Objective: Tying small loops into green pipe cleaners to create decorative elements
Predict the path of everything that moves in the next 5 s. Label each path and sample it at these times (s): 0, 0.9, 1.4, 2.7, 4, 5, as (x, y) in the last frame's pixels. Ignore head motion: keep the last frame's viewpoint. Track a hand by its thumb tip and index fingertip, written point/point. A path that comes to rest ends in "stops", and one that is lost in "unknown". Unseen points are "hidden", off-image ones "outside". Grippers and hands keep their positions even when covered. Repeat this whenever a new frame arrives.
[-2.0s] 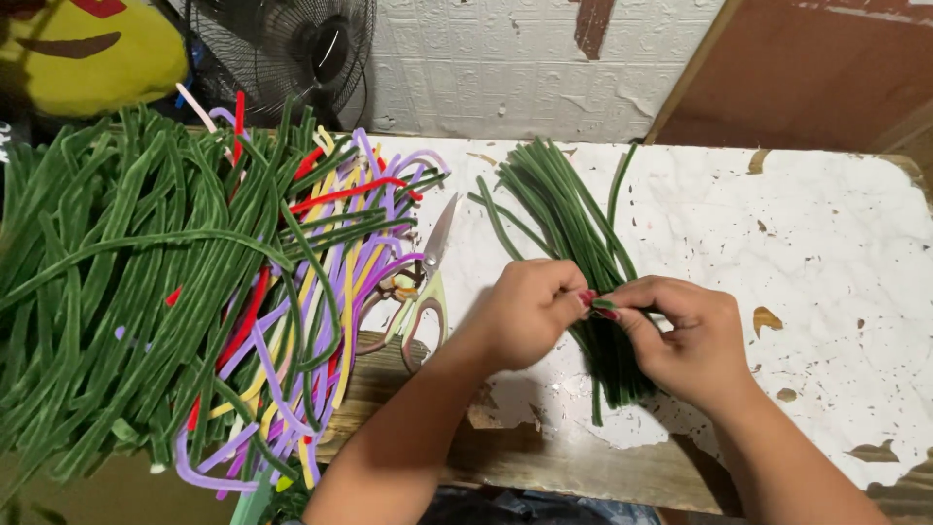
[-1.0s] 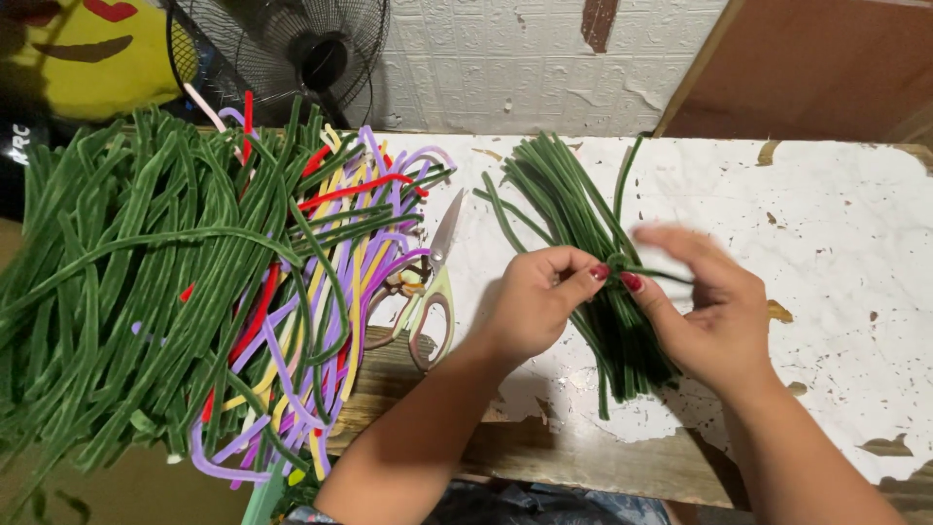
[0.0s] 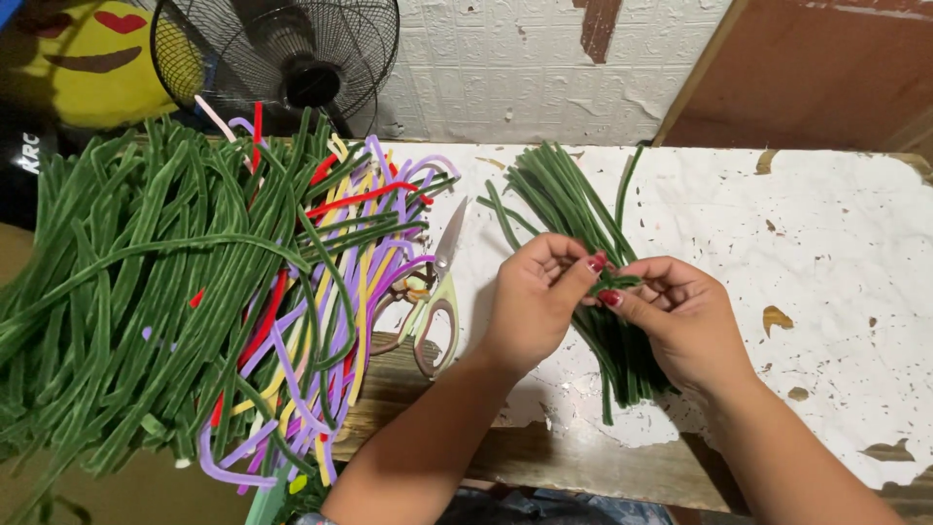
green pipe cleaner: (609, 283) (622, 277) (634, 288) (637, 307) (630, 267) (623, 269)
left hand: (598, 259)/(593, 258) (597, 270)/(606, 270) (616, 284)/(615, 279) (611, 291)/(613, 296) (605, 278)/(611, 297) (606, 276)/(613, 266)
right hand: (607, 296)/(619, 272) (657, 283)/(639, 227) (652, 297)/(636, 237) (656, 311)/(640, 232) (740, 246)/(693, 176) (632, 278)/(629, 267)

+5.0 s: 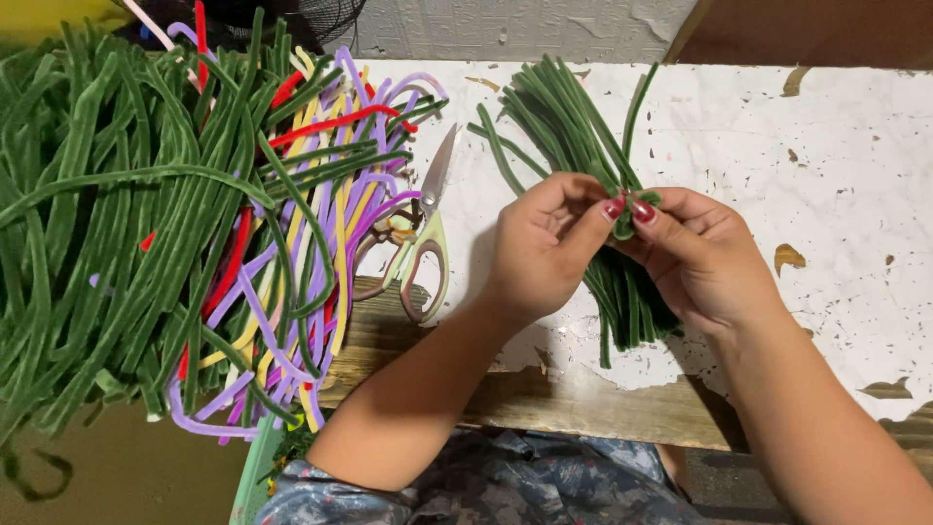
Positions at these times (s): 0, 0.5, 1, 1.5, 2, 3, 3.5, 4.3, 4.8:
green pipe cleaner: (630, 209) (619, 230) (624, 230) (637, 235) (625, 244) (641, 225) (628, 226) (629, 233) (649, 190)
left hand: (613, 216)/(620, 205) (604, 211)/(604, 209) (599, 231)/(617, 219) (619, 233)/(625, 225) (601, 253)/(600, 259) (594, 227)/(620, 227) (604, 235)/(599, 248) (612, 238)/(608, 248) (614, 219)/(625, 222)
right hand: (638, 218)/(635, 206) (621, 241)/(632, 202) (647, 225)/(650, 164) (659, 240)/(644, 168) (637, 261)/(676, 152) (658, 222)/(670, 160) (640, 228)/(699, 173) (642, 228)/(703, 181) (635, 193)/(635, 182)

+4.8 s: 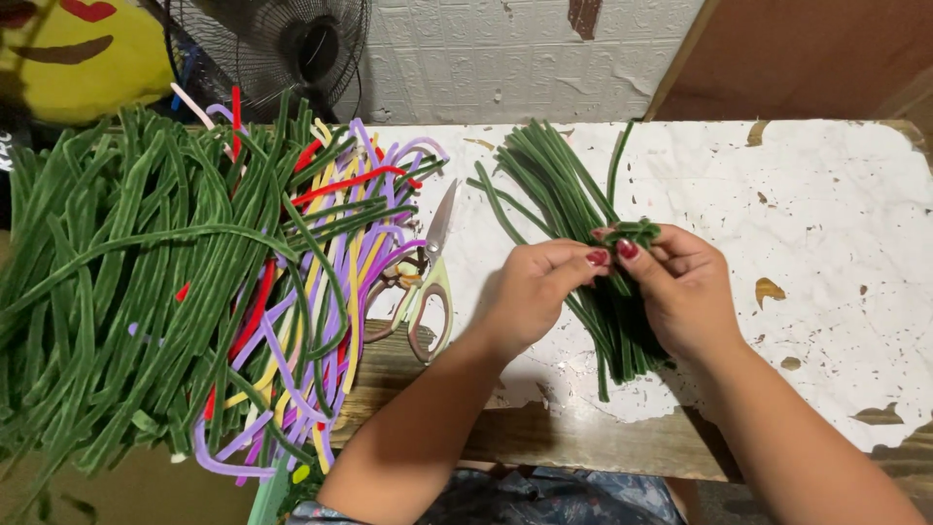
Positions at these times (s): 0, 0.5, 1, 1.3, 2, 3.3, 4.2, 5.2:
green pipe cleaner: (630, 235) (617, 261) (608, 266) (703, 192) (665, 215) stops
green pipe cleaner: (515, 235) (515, 235) (515, 235) (546, 272) (571, 336) (651, 349) (606, 311) (590, 272)
left hand: (601, 261)/(612, 263) (595, 255)/(604, 252) (610, 266)/(610, 267) (537, 224)/(521, 218) (591, 306)/(600, 240) (599, 251)/(598, 213) (587, 286)/(585, 301) (581, 255)/(589, 270)
right hand: (620, 237)/(620, 228) (606, 273)/(606, 273) (606, 270)/(607, 275) (707, 203)/(703, 183) (625, 242)/(621, 213) (616, 280)/(598, 265) (608, 301)/(625, 288) (598, 274)/(586, 266)

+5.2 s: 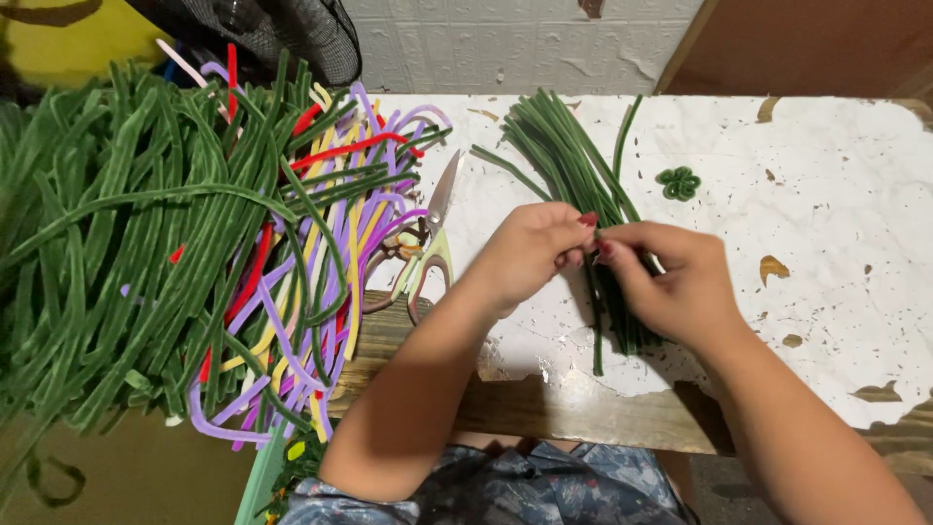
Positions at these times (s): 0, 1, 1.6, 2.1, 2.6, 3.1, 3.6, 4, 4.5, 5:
green pipe cleaner: (599, 241) (615, 216) (640, 262) (638, 259) (632, 235) (639, 232) (637, 236) (643, 223) (609, 242) (624, 217)
left hand: (588, 227)/(596, 243) (600, 198)/(601, 180) (574, 229)/(626, 204) (596, 230)/(614, 221) (606, 235)/(613, 246) (610, 232)/(621, 234) (608, 230)/(622, 250) (619, 221)/(621, 230) (593, 219)/(591, 242) (613, 233)/(627, 217)
right hand: (605, 247)/(594, 238) (626, 224)/(621, 230) (632, 243)/(617, 243) (633, 253)/(635, 247) (626, 231)/(637, 222) (630, 221)/(632, 239) (623, 233)/(628, 234) (640, 222)/(637, 230) (623, 252)/(623, 235) (641, 241)/(638, 228)

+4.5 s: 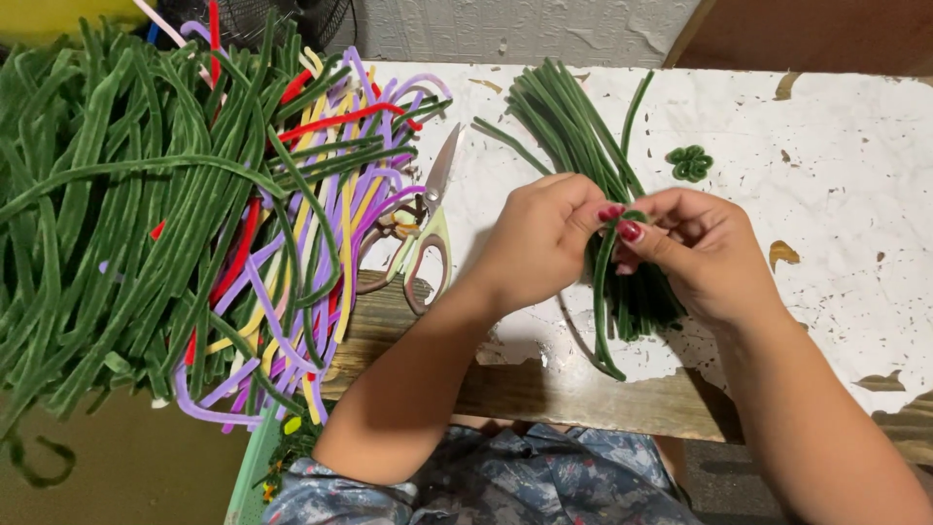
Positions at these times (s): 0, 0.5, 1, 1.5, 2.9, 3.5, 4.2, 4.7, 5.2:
green pipe cleaner: (615, 226) (632, 200) (633, 231) (617, 242) (637, 228) (633, 215) (680, 178) (639, 204) (622, 211)
left hand: (599, 201)/(596, 226) (621, 216)/(638, 200) (594, 199)/(626, 213) (594, 221)/(604, 225) (619, 224)/(617, 226) (613, 206)/(609, 211) (627, 221)/(632, 166) (583, 213)/(613, 148) (604, 199)/(617, 172)
right hand: (629, 236)/(629, 218) (648, 225)/(646, 211) (634, 229)/(620, 225) (621, 246)/(604, 232) (639, 234)/(673, 154) (636, 220)/(698, 155) (681, 193)/(687, 177) (646, 232)/(639, 184) (633, 233)/(642, 217)

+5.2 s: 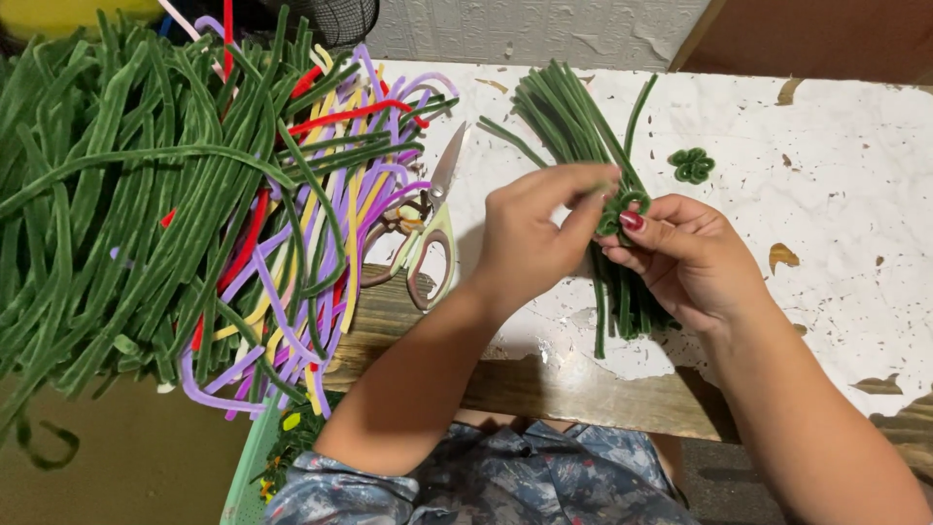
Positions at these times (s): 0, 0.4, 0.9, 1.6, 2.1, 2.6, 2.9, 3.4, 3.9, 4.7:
green pipe cleaner: (622, 210) (629, 222) (641, 232) (619, 237) (634, 228) (613, 246) (629, 221) (628, 233) (631, 219) (631, 237)
left hand: (605, 197)/(618, 170) (591, 216)/(631, 180) (628, 240)/(637, 224) (595, 240)/(605, 240) (594, 217)/(624, 222) (603, 255)/(598, 264) (614, 226)/(615, 230) (606, 216)/(613, 225) (613, 207)/(610, 223) (601, 234)/(594, 255)
right hand: (633, 233)/(642, 218) (675, 244)/(633, 213) (662, 244)/(650, 226) (647, 239)/(634, 227) (652, 232)/(685, 174) (647, 247)/(653, 226) (640, 226)/(706, 129) (629, 238)/(697, 117) (630, 223)/(689, 144) (630, 249)/(659, 160)

